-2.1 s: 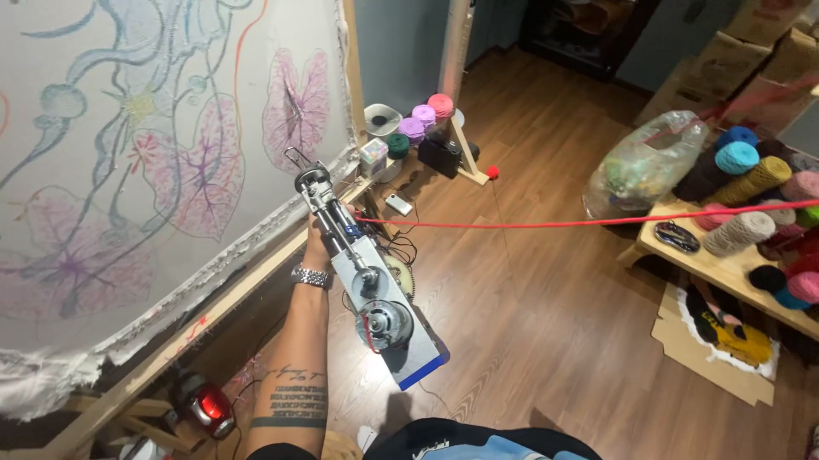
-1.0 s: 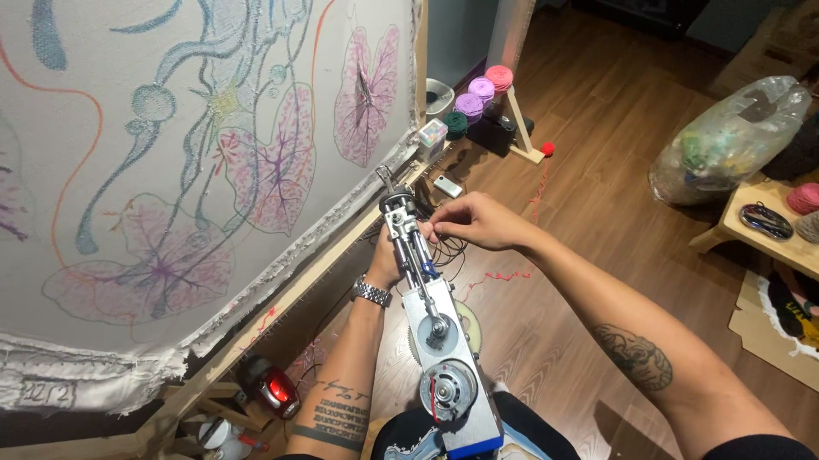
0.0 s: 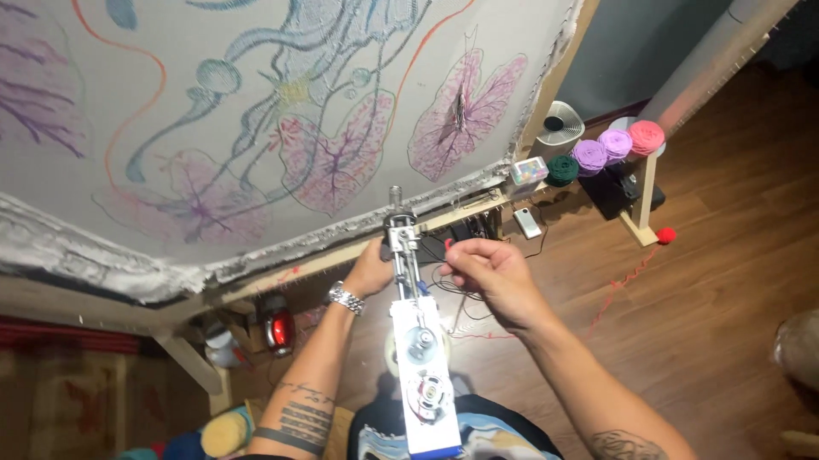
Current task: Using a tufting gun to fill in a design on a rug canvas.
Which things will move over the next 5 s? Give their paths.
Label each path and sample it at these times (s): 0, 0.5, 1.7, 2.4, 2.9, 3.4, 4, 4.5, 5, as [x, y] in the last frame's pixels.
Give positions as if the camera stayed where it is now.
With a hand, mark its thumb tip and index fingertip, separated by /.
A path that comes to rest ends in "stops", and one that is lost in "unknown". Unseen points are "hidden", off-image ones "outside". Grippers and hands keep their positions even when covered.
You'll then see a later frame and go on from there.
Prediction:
silver and blue tufting gun: [418, 339] [446, 338] [438, 341] [431, 348] [444, 344] [440, 349] [438, 337] [410, 333] [412, 334]
red yarn strand: [450, 248] [446, 240] [439, 235] [416, 241] [414, 207] [414, 216] [419, 215] [384, 226] [387, 228]
wire needle threader with yarn tassel: [457, 110] [457, 110] [457, 110] [457, 110] [457, 110] [457, 110] [457, 110] [447, 117] [441, 93]
left hand: [414, 258]/[409, 257] [432, 252]/[426, 259] [418, 256]/[410, 263] [403, 264]/[398, 268] [399, 258]/[407, 239] [378, 217]/[404, 248] [396, 245]/[398, 213] [367, 242]/[372, 235] [347, 243]/[357, 229]
right hand: [450, 254]/[447, 251] [448, 244]/[443, 247] [426, 252]/[419, 229] [418, 252]/[414, 237] [388, 174]/[390, 151] [391, 176]/[395, 158] [411, 218]/[412, 210] [469, 75]/[471, 65] [448, 36]/[451, 35]

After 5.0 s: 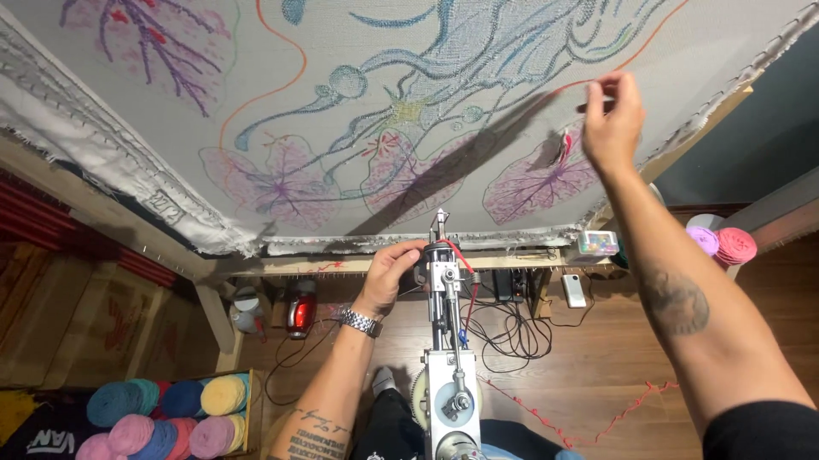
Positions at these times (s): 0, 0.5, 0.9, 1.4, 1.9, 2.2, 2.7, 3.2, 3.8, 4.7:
wire needle threader with yarn tassel: [564, 146] [528, 163] [491, 181] [430, 211] [426, 228] [434, 232] [416, 230] [414, 224] [410, 222] [419, 224]
left hand: [416, 257]/[429, 246] [420, 247]/[426, 226] [419, 249]/[426, 226] [418, 251]/[424, 228] [415, 250]/[419, 226] [415, 249]/[420, 226] [418, 248]/[423, 225] [421, 246]/[427, 223] [423, 243]/[428, 222] [428, 244]/[435, 224]
right hand: [590, 90]/[593, 90] [447, 226]/[438, 217] [448, 226]/[437, 217] [448, 231]/[433, 226] [463, 219]/[454, 207] [472, 224]/[468, 209] [468, 232]/[470, 220] [458, 234]/[464, 222] [455, 237]/[458, 228] [460, 234]/[467, 237]

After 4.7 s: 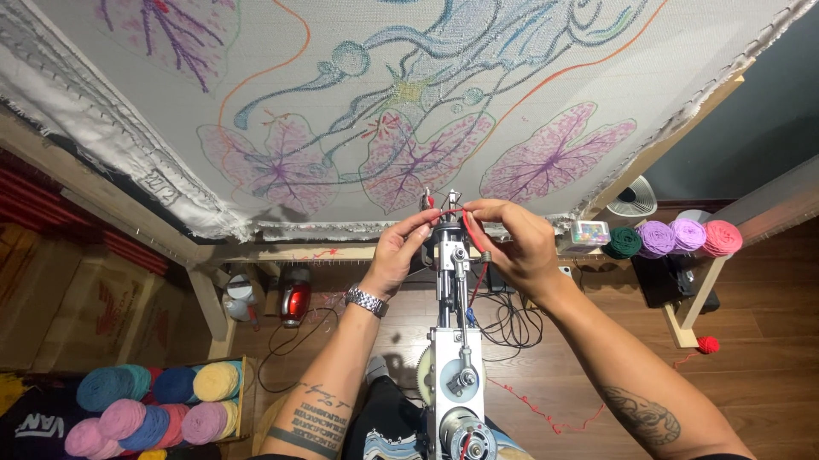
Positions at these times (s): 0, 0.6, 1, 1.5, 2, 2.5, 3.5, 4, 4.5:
silver and blue tufting gun: [457, 351] [456, 353] [456, 356] [454, 354] [456, 356] [453, 356] [439, 351] [410, 332] [371, 298]
red yarn strand: [472, 233] [467, 233] [467, 234] [468, 229] [470, 232] [468, 233] [447, 229] [423, 211] [397, 187]
wire needle threader with yarn tassel: [429, 199] [444, 193] [446, 201] [512, 225] hidden hidden hidden [485, 174] [448, 95]
left hand: [430, 228]/[436, 209] [430, 230]/[437, 210] [430, 232]/[436, 212] [421, 229]/[420, 198] [423, 224]/[432, 206] [433, 224]/[439, 212] [410, 223]/[413, 228] [385, 201]/[389, 198] [365, 179]/[371, 176]
right hand: [465, 214]/[472, 217] [453, 214]/[462, 205] [453, 206]/[442, 197] [510, 223]/[510, 221] [459, 235]/[455, 230] [461, 243]/[457, 231] [540, 155]/[539, 159] [504, 63]/[506, 45] outside

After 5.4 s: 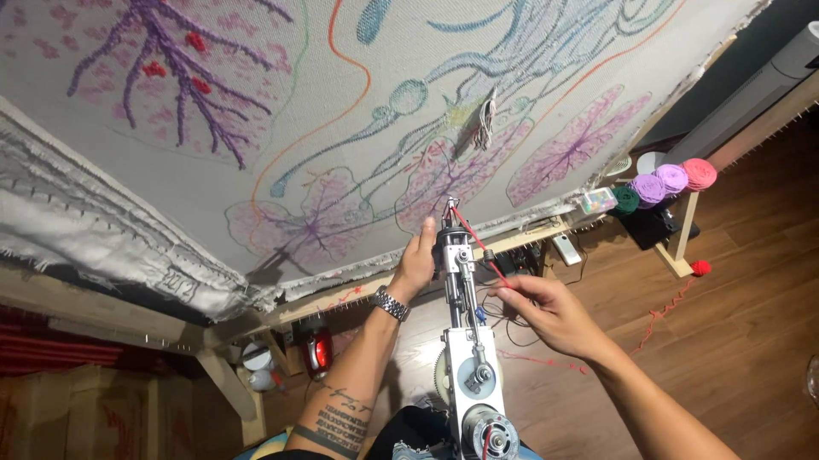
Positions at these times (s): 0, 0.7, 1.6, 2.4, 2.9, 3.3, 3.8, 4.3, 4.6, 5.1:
silver and blue tufting gun: [471, 351] [527, 370] [537, 394] [555, 393] [569, 383] [620, 363] [708, 330] outside outside outside
red yarn strand: [484, 250] [500, 277] [536, 301] [560, 303] [549, 281] [584, 254] [653, 212] [776, 214] outside outside
black power cord: [514, 326] [471, 394] [474, 400] [473, 401] [474, 396] [482, 405] [565, 428] [661, 430] [688, 422] [791, 443]
left hand: [430, 218]/[440, 263] [413, 266]/[443, 302] [418, 286]/[441, 326] [434, 285]/[460, 327] [455, 276]/[483, 316] [505, 260]/[531, 299] [586, 228]/[610, 268] [703, 238]/[719, 265] outside/[811, 266] outside
right hand: [504, 296]/[491, 298] [529, 324]/[515, 292] [588, 367]/[581, 372] [618, 375]/[611, 383] [623, 380]/[606, 360] [681, 373]/[641, 346] outside/[727, 387] outside outside outside

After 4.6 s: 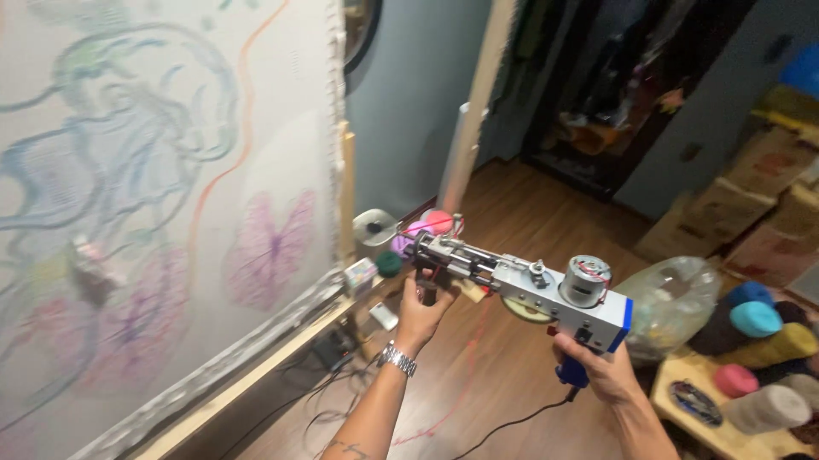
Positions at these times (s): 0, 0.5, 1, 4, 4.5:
silver and blue tufting gun: [527, 284] [618, 250] [612, 177] hidden hidden
red yarn strand: [435, 224] [529, 194] [533, 148] hidden hidden
black power cord: [512, 424] [624, 376] [631, 273] hidden hidden
left hand: [452, 292]/[437, 274] [544, 252]/[544, 249] [553, 189]/[551, 194] unknown
right hand: [561, 342]/[564, 324] [653, 301]/[654, 290] [651, 212]/[654, 206] [540, 108]/[535, 116] [527, 137]/[508, 137]

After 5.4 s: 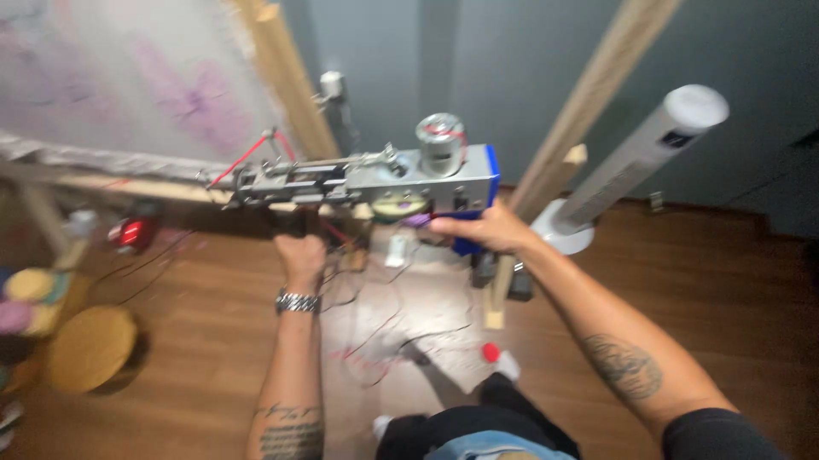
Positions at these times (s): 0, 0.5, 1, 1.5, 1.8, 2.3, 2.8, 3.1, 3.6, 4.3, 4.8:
silver and blue tufting gun: [377, 181] [162, 212] outside outside outside outside outside outside outside outside outside
red yarn strand: [253, 151] [149, 282] [41, 366] outside outside outside outside outside outside outside outside
black power cord: [403, 335] [286, 356] [177, 378] [246, 320] [329, 265] [48, 299] [98, 334] [156, 269] outside outside outside
left hand: [313, 233]/[309, 245] [107, 256]/[111, 262] outside outside outside outside outside outside outside outside outside
right hand: [433, 231]/[439, 215] [224, 266]/[244, 276] [35, 319]/[51, 314] [239, 305]/[248, 295] [318, 276]/[335, 291] [17, 288]/[47, 323] outside/[40, 346] [157, 279]/[175, 267] outside outside outside

